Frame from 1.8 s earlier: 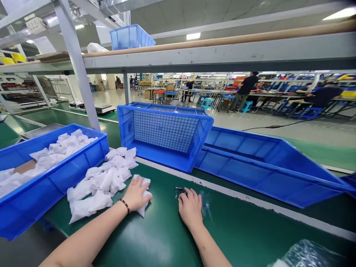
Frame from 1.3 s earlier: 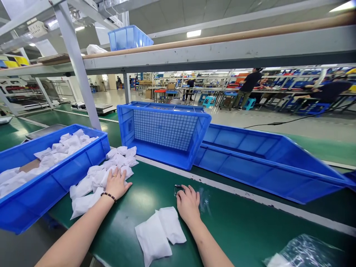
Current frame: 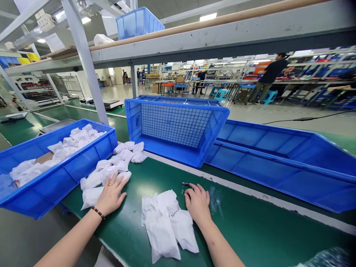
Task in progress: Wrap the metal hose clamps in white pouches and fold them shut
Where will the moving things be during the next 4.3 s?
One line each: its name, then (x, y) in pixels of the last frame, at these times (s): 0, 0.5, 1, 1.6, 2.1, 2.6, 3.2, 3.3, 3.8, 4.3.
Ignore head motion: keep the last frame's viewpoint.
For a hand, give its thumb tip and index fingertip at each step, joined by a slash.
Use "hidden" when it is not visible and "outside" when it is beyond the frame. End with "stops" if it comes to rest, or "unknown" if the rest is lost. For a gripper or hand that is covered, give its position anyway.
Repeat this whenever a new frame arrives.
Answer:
white pouch: (109, 191) (123, 208) (133, 229) stops
white pouch: (91, 197) (91, 197) (103, 204) (116, 222) (115, 227) (108, 227) stops
white pouch: hidden (91, 182) (91, 182) (90, 184) (106, 201) (112, 201) stops
white pouch: hidden hidden hidden hidden (124, 169) (124, 167) (132, 176) stops
white pouch: (139, 157) (139, 157) (139, 157) (139, 157) (139, 157) (139, 157) (139, 156) (139, 157) (163, 178) (163, 178)
white pouch: hidden hidden hidden hidden (126, 155) (126, 155) (127, 155) (128, 156) (153, 170) (154, 170)
left hand: (124, 191)/(127, 178) (141, 215)/(144, 196) (111, 195)/(113, 183) (113, 181)/(109, 171) (122, 209)/(124, 198) (130, 168)/(123, 160) (141, 163)/(138, 153) (144, 161)/(139, 154) (156, 169)/(155, 159) (144, 150)/(138, 146)

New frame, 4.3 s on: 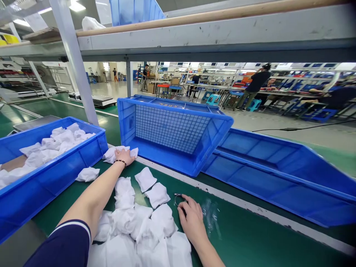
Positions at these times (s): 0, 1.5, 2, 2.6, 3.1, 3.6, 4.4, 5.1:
metal hose clamp: (179, 199) (182, 201) (185, 197) (182, 184) (139, 165) (167, 204) (179, 201) (178, 207)
white pouch: (153, 254) (153, 254) (133, 220) hidden hidden hidden hidden hidden
white pouch: (179, 251) (177, 246) (156, 204) hidden hidden hidden hidden hidden
white pouch: (120, 253) (120, 253) (108, 237) hidden hidden hidden hidden hidden
white pouch: (132, 154) (141, 168) (141, 168) hidden hidden hidden hidden hidden
left hand: (136, 157)/(130, 152) outside outside/(173, 234) (112, 204)/(115, 187) (95, 192)/(91, 177) unknown
right hand: (181, 208)/(179, 210) (184, 209)/(180, 209) (186, 207)/(183, 206) (183, 191)/(181, 189) (141, 169)/(140, 167) (169, 216)/(167, 212) (176, 213)/(179, 212) (184, 221)/(182, 216)

